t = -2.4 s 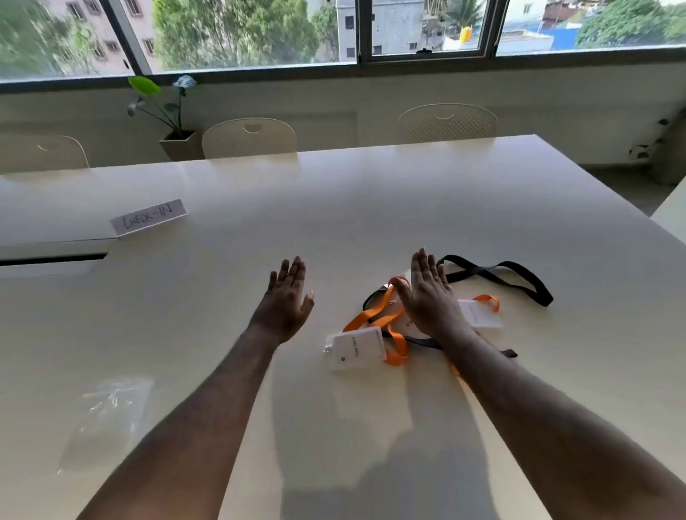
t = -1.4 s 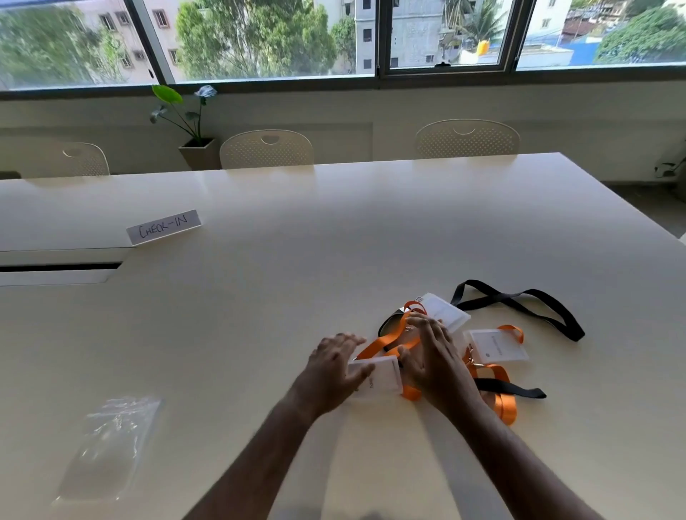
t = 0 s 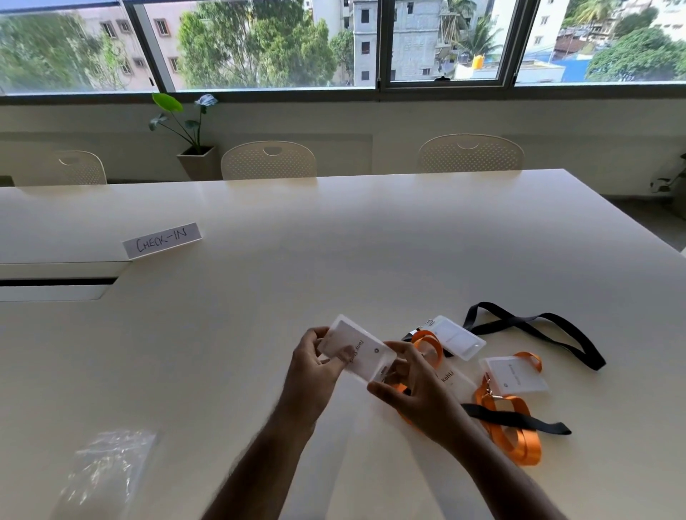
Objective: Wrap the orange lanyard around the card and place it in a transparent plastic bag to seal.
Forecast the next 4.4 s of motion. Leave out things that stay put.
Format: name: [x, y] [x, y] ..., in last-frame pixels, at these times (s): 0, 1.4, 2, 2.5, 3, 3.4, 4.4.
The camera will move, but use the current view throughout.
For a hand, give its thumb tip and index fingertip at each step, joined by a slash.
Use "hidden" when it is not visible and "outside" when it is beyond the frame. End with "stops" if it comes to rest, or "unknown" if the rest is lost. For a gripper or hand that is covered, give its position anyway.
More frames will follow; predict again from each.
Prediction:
ID card with orange lanyard: [357, 348] [365, 323] [370, 328] [402, 369] [401, 362] [367, 324] [363, 334]
left hand: [348, 347]/[334, 332] [355, 332]/[341, 330] [368, 335]/[367, 334] [385, 367]/[384, 362] [375, 362]/[368, 353] [350, 328]/[343, 320] [348, 337]/[341, 335]
right hand: [368, 387]/[382, 349] [364, 367]/[351, 371] [391, 317]/[374, 337] [430, 265]/[406, 262] [406, 317]/[389, 312] [382, 356]/[362, 365] [387, 356]/[373, 356]

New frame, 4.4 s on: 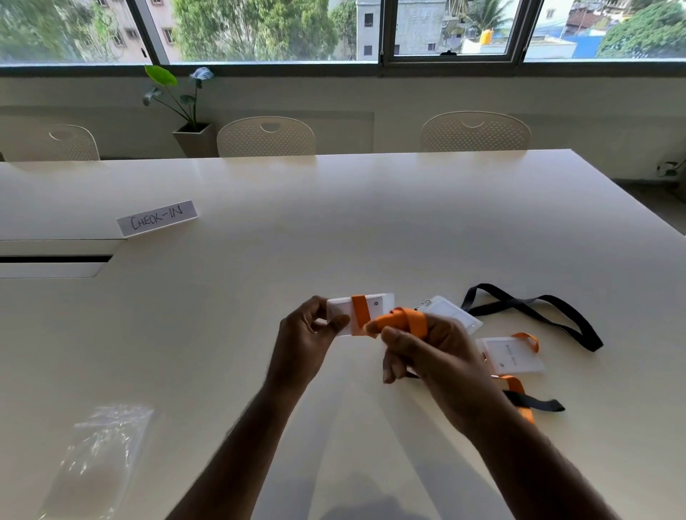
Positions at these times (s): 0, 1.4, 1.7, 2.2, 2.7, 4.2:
ID card with orange lanyard: [360, 313] [388, 325] [387, 330] [376, 303] [362, 297] [385, 331]
left hand: [345, 316]/[338, 314] [365, 329]/[366, 319] [365, 331]/[366, 323] [357, 309]/[357, 300] [347, 299]/[342, 292] [374, 331]/[373, 330]
right hand: [384, 334]/[370, 333] [384, 344]/[383, 338] [387, 354]/[385, 342] [388, 352]/[381, 350] [390, 358]/[381, 364] [387, 333]/[385, 326]

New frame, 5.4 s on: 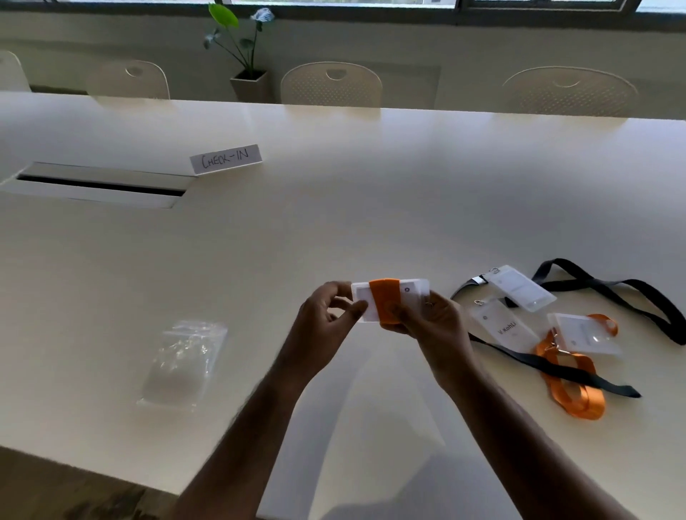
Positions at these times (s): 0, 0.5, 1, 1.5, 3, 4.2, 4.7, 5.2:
ID card with orange lanyard: [389, 300] [341, 308] [317, 313] [312, 314] [448, 329] [509, 359] [507, 355] [510, 344]
transparent zip bag: [184, 363] [184, 363] [211, 344] [209, 347] [392, 319] [392, 351] [407, 347] [419, 331]
left hand: [363, 300]/[358, 293] [242, 324]/[233, 315] [219, 349]/[188, 340] [186, 348]/[174, 353] [388, 333]/[384, 327] [444, 362]/[428, 377] [461, 364]/[452, 380] [476, 345]/[468, 357]
right hand: [398, 300]/[393, 291] [347, 307]/[343, 302] [320, 315]/[319, 305] [314, 318]/[316, 307] [452, 333]/[450, 323] [518, 365]/[515, 355] [513, 359]/[515, 348] [514, 348]/[513, 337]

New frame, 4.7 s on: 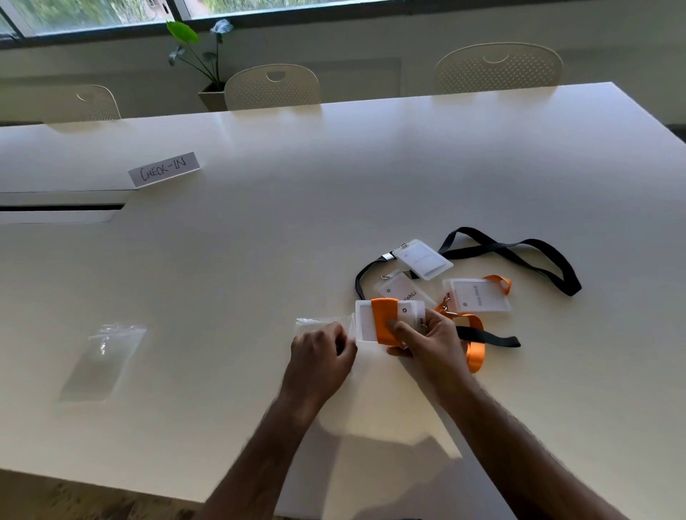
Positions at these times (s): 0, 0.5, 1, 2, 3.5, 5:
ID card with orange lanyard: [388, 321] [391, 309] [393, 297] [384, 278] [370, 282] [393, 310]
transparent zip bag: [322, 327] [331, 307] [344, 291] [375, 274] [375, 283] [393, 304]
left hand: [353, 335]/[345, 350] [363, 315]/[356, 327] [380, 309]/[372, 317] [394, 299]/[389, 307] [388, 303]/[393, 296] [367, 277]/[368, 273]
right hand: [392, 323]/[397, 313] [392, 313]/[397, 303] [394, 301]/[398, 298] [403, 295]/[392, 301] [405, 298]/[397, 294] [428, 284]/[421, 281]

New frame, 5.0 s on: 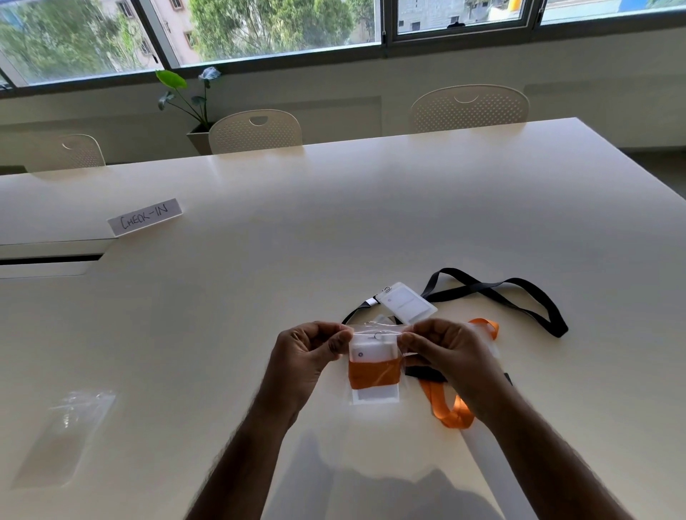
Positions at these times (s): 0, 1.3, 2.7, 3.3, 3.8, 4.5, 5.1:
ID card with orange lanyard: [374, 369] [370, 363] [325, 380] [247, 395] [183, 403] [168, 410] [151, 415]
transparent zip bag: [374, 362] [370, 358] [327, 373] [251, 390] [188, 397] [173, 404] [156, 410]
left hand: [345, 336]/[347, 330] [356, 328]/[357, 327] [312, 346]/[316, 342] [218, 389]/[211, 370] [149, 397]/[144, 380] [137, 406]/[129, 384] [207, 375]/[197, 348]
right hand: [410, 339]/[403, 335] [398, 331]/[391, 332] [349, 376]/[347, 355] [260, 390]/[262, 377] [190, 404]/[204, 381] [163, 421]/[187, 387] [210, 400]/[226, 357]

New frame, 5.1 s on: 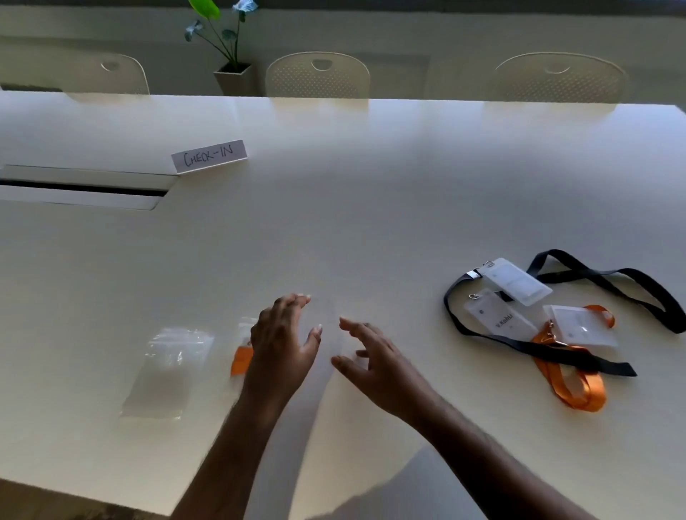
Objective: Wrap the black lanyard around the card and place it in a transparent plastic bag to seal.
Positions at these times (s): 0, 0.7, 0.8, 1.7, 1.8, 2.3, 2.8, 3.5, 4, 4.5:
ID card with black lanyard: [514, 281] [514, 281] [514, 281] [494, 277] [483, 282] [464, 288] [453, 322] [403, 297] [396, 257] [424, 268]
left hand: [317, 329]/[305, 301] [459, 312]/[443, 294] [470, 303]/[450, 287] [474, 276]/[464, 286] [475, 290]/[467, 299] [465, 327]/[470, 326] [451, 323]/[446, 306] [398, 293]/[403, 280] [387, 261]/[377, 248] [412, 274]/[408, 266]
right hand: [335, 355]/[341, 314] [482, 334]/[480, 314] [496, 333]/[492, 317] [506, 310]/[496, 318] [503, 305]/[482, 316] [475, 309]/[461, 318] [492, 283]/[492, 309] [498, 269]/[488, 268] [436, 318]/[438, 314] [443, 285]/[427, 299]

